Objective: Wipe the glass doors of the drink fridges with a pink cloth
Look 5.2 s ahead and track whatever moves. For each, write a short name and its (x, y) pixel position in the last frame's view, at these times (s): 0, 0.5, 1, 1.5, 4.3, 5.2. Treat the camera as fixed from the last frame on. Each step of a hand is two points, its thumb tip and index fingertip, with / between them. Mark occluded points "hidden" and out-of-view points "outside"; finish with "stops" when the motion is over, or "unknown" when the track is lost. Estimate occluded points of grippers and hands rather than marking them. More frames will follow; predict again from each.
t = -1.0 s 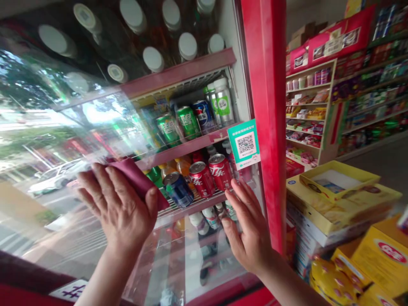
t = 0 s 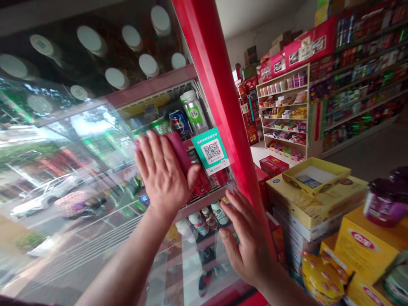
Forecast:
pink cloth: (171, 153) (178, 74) (203, 141) (150, 142) outside outside
left hand: (199, 167)/(163, 136) (211, 102)/(186, 54) (229, 160)/(214, 129) (193, 162)/(158, 128) outside (17, 296)/outside
right hand: (225, 228)/(222, 204) (223, 227)/(218, 205) (223, 232)/(217, 212) (225, 235)/(219, 220) unknown

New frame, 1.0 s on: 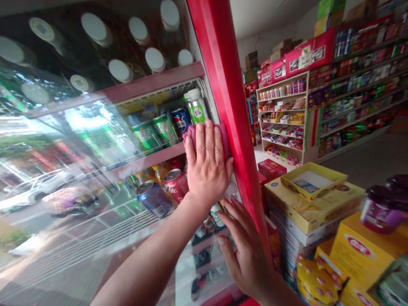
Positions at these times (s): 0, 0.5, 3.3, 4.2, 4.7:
pink cloth: (207, 140) (153, 138) outside outside outside
left hand: (232, 161)/(220, 128) (196, 162)/(162, 124) outside outside (14, 295)/outside
right hand: (224, 235)/(218, 214) (225, 238)/(220, 222) unknown

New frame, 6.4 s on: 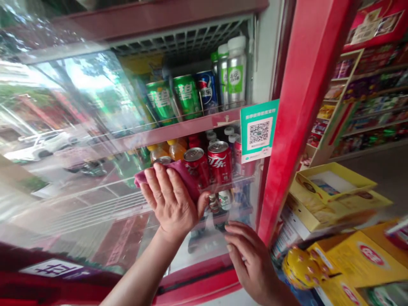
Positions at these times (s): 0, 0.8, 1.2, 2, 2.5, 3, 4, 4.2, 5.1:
pink cloth: (172, 177) (226, 163) (221, 165) (102, 193) (8, 223) outside outside outside outside
left hand: (210, 194)/(170, 172) (257, 182)/(237, 154) (251, 186)/(237, 156) (150, 206)/(99, 184) (78, 229)/outside (9, 244)/outside unknown
right hand: (234, 246)/(225, 241) (268, 244)/(259, 240) (261, 245)/(251, 241) (186, 261)/(175, 259) (135, 283)/(125, 281) (110, 299)/(99, 299) (151, 302)/(139, 303) outside outside

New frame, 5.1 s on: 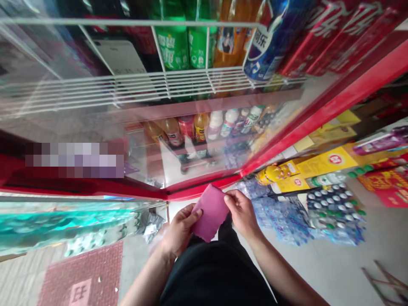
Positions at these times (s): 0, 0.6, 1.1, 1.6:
pink cloth: (210, 212) (240, 221) (261, 228) (288, 235)
left hand: (205, 210)/(207, 209) (234, 220)/(234, 223) (256, 219)/(260, 220) (287, 231)/(277, 224)
right hand: (225, 195)/(224, 198) (249, 212)/(251, 217) (268, 256)/(267, 256) unknown

